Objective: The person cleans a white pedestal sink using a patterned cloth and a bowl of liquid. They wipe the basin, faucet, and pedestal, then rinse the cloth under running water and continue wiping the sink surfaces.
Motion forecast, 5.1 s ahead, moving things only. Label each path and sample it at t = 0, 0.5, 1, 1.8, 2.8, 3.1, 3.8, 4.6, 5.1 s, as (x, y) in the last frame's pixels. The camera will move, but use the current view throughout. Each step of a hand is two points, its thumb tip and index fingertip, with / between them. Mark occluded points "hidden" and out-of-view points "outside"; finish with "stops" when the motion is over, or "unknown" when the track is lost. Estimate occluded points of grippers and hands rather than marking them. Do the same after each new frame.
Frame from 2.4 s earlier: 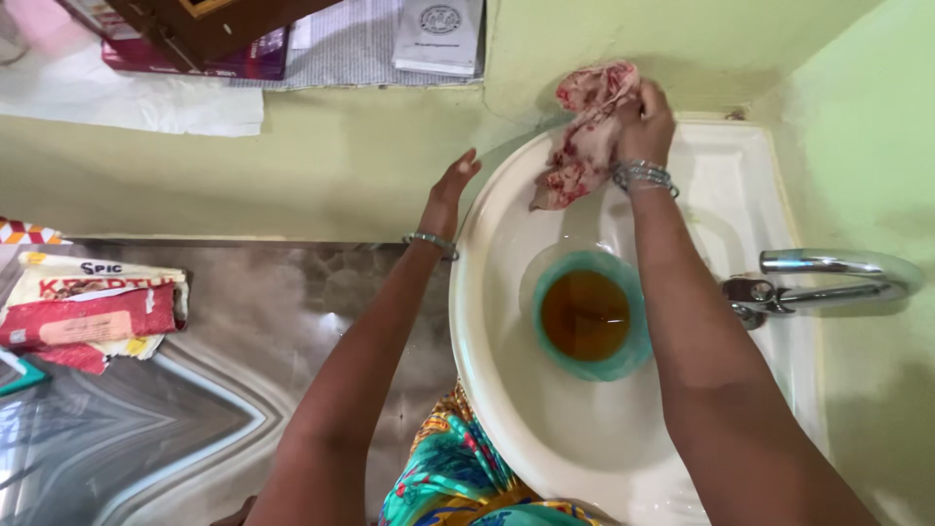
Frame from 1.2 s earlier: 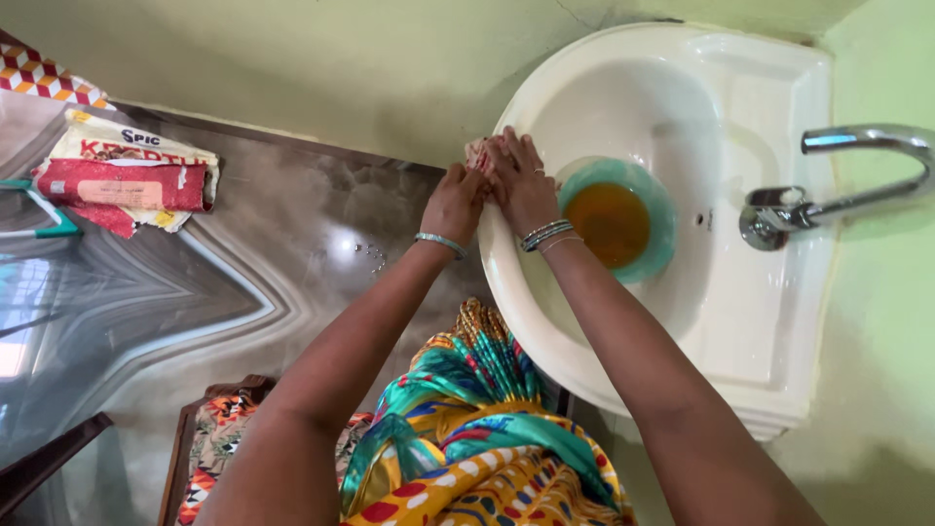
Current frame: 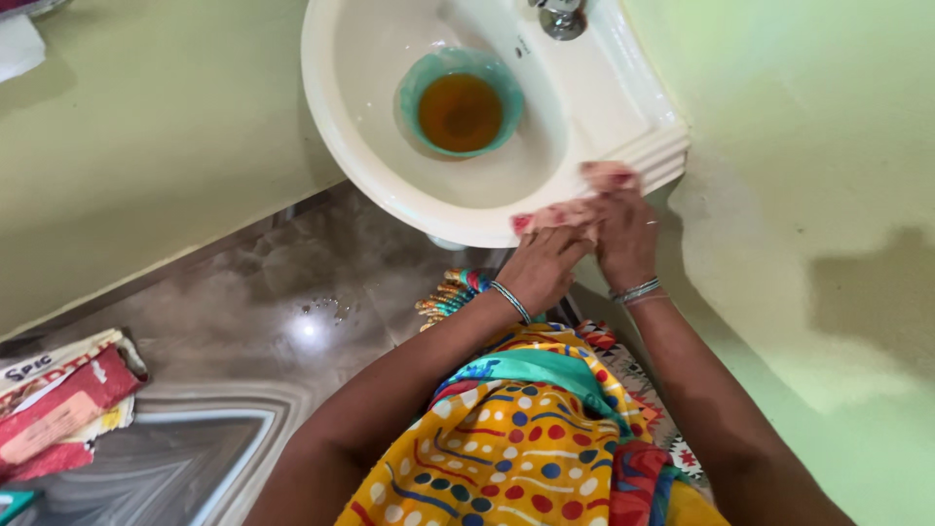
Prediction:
pink and red patterned cloth: (577, 207) (673, 91) (563, 51) (528, 83) (320, 84) (416, 161) (495, 140) (559, 123) (396, 93)
left hand: (568, 276)/(589, 241) (592, 263)/(627, 211) (537, 190)/(525, 154) (368, 102)/(371, 93) (310, 86)/(277, 69) (338, 127)/(315, 104) (343, 188)/(325, 167) (394, 148)/(390, 128) (397, 165)/(364, 108)
right hand: (603, 219)/(600, 197) (725, 65)/(723, 75) (575, 85)/(571, 58) (534, 124)/(542, 115) (349, 128)/(329, 112) (451, 196)/(434, 185) (509, 164)/(512, 161) (550, 151)/(548, 139) (393, 94)/(401, 87)

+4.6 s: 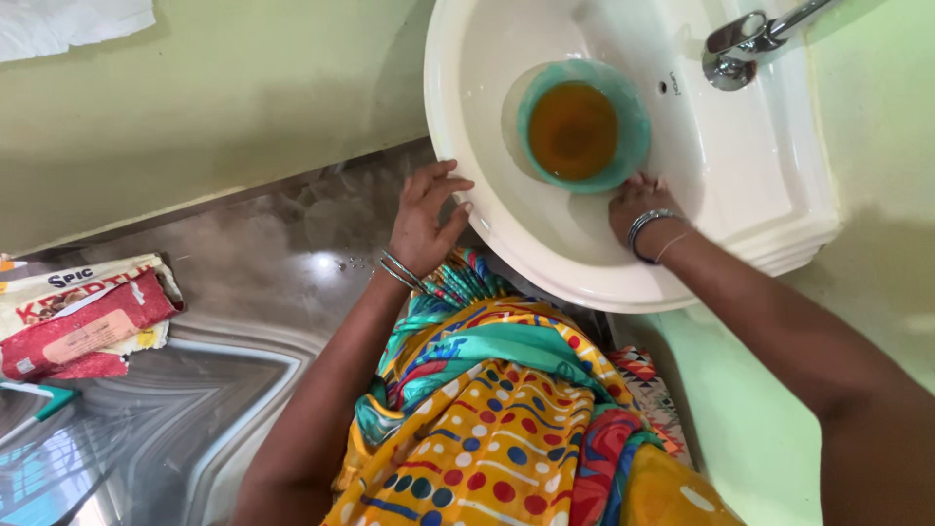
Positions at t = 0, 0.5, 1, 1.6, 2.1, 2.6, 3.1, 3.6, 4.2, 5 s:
pink and red patterned cloth: (640, 181) (472, 126) outside (440, 161) (619, 224) (614, 213) (578, 19) (497, 64) (437, 62) (601, 47)
left hand: (465, 208)/(466, 186) (463, 220)/(440, 156) (476, 242)/(429, 159) (429, 192)/(386, 142) (506, 205)/(506, 161) (511, 225)/(512, 198) (531, 244)/(528, 216) (479, 147)/(459, 91) (479, 133)/(438, 72) (460, 143)/(452, 96)
right hand: (623, 211)/(622, 194) (469, 128)/(478, 117) outside (448, 181)/(439, 147) (648, 244)/(645, 230) (619, 230)/(619, 207) (608, 5)/outside (520, 45)/outside (442, 112)/(429, 98) (581, 92)/(588, 70)

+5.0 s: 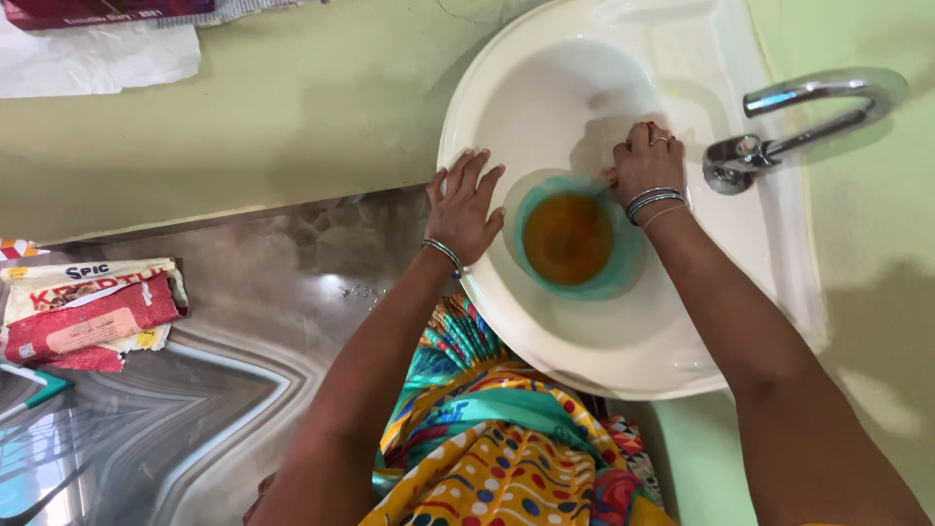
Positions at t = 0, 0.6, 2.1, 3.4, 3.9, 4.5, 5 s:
pink and red patterned cloth: (640, 139) (556, 77) (578, 127) (564, 295) (585, 200) (553, 262) (571, 236)
teal plastic bowl: (576, 237) (576, 237) (591, 247) (553, 121) (574, 112) (684, 28) (714, 38)
left hand: (500, 217)/(499, 173) (488, 207)/(473, 165) (542, 222)/(534, 211) (496, 139)/(489, 122) (526, 136)/(515, 121) (640, 52)/(628, 45) (655, 48)/(638, 52)
right hand: (616, 176)/(625, 157) (562, 89)/(579, 54) (600, 113)/(596, 95) (569, 304)/(558, 297) (586, 203)/(594, 186) (564, 273)/(556, 245) (550, 261)/(540, 237)

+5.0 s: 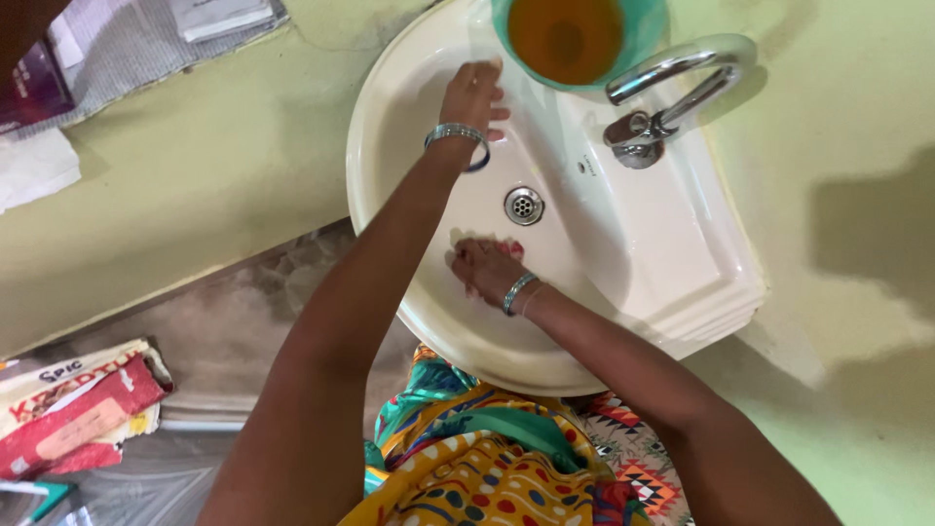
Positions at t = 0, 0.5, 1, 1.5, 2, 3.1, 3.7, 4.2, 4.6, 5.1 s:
pink and red patterned cloth: (489, 256) (490, 167) (506, 333) (587, 285) (485, 330) (493, 257) (480, 268) (484, 310) (457, 316) (493, 224)
left hand: (498, 66)/(492, 69) (424, 252)/(420, 233) (437, 270)/(429, 251) (447, 288)/(442, 271) (380, 272)/(400, 251) (423, 282)/(418, 264) (403, 270)/(409, 268) (383, 263)/(391, 261) (398, 272)/(391, 261) (438, 284)/(433, 274)
right hand: (476, 285)/(459, 264) (491, 184)/(478, 161) (521, 342)/(511, 320) (605, 293)/(591, 273) (506, 316)/(488, 302) (495, 244)/(486, 220) (514, 264)/(503, 233) (530, 277)/(527, 260) (462, 303)/(452, 296) (501, 227)/(509, 196)

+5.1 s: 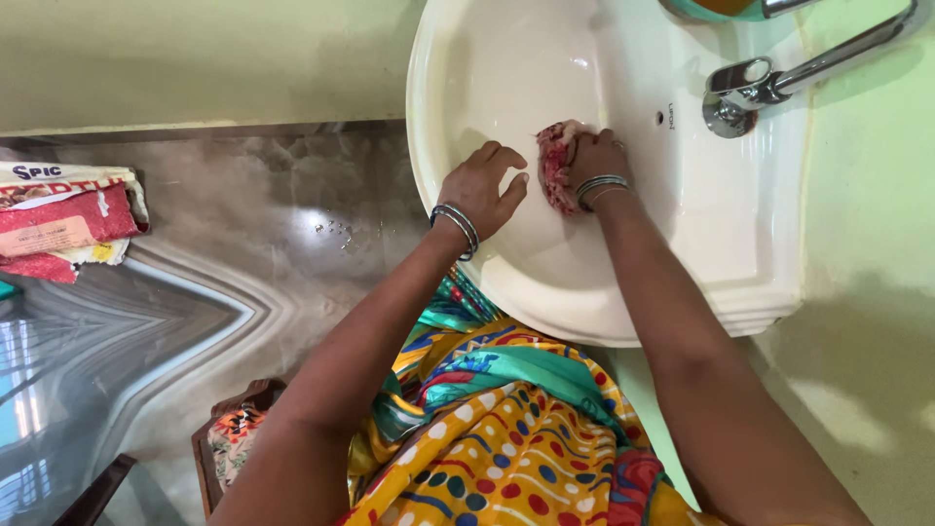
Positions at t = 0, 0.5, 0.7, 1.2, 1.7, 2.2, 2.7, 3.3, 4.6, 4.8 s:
pink and red patterned cloth: (560, 164) (561, 169) (557, 175) (539, 203) (548, 202) (547, 178) (540, 187) (546, 183) (546, 206) (527, 196)
left hand: (523, 180)/(519, 169) (524, 185)/(521, 176) (526, 184)/(522, 174) (515, 203)/(506, 200) (522, 211)/(507, 204) (515, 223)/(497, 209) (523, 209)/(506, 199) (522, 213)/(506, 211) (526, 172)/(511, 171) (501, 125)/(490, 142)
right hand: (568, 168)/(586, 140) (563, 182)/(579, 142) (573, 185)/(571, 147) (565, 174)/(562, 164) (545, 133)/(540, 134) (564, 171)/(579, 134) (544, 210)/(553, 179) (566, 169)/(560, 157) (580, 223)/(573, 210) (580, 222)/(590, 199)

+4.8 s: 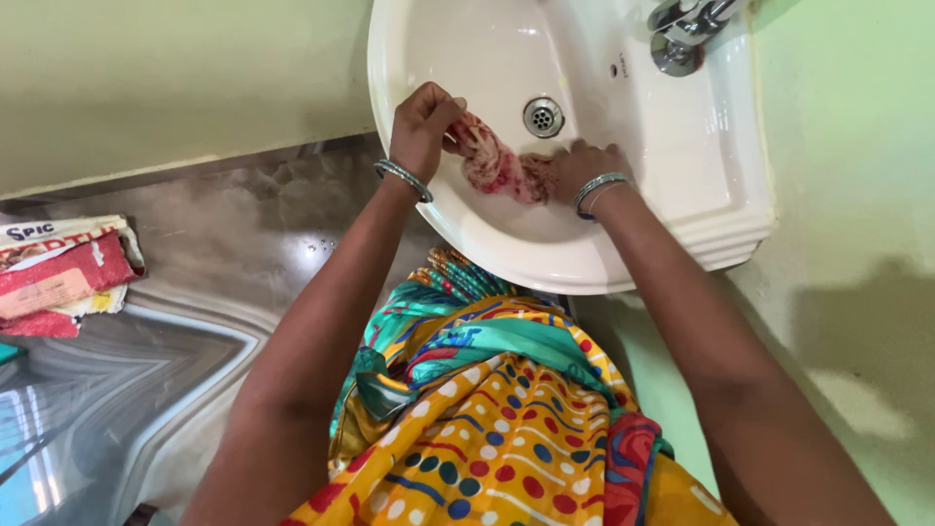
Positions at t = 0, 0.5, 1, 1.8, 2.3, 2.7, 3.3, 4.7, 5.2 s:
pink and red patterned cloth: (500, 167) (580, 112) (542, 166) (537, 209) (547, 92) (568, 174) (564, 138) (464, 89) (558, 65)
left hand: (461, 97)/(453, 115) (455, 108)/(447, 107) (490, 182)/(487, 165) (494, 169)/(487, 166) (495, 169)/(484, 169) (505, 169)/(496, 165) (509, 173)/(498, 173) (506, 153)/(499, 122) (485, 154)/(479, 151)
right hand: (557, 188)/(564, 164) (654, 76)/(647, 77) (558, 151)/(568, 146) (538, 242)/(522, 205) (520, 132)/(539, 87) (549, 202)/(556, 155) (543, 167)/(561, 130) (461, 100)/(464, 70) (551, 92)/(549, 51)

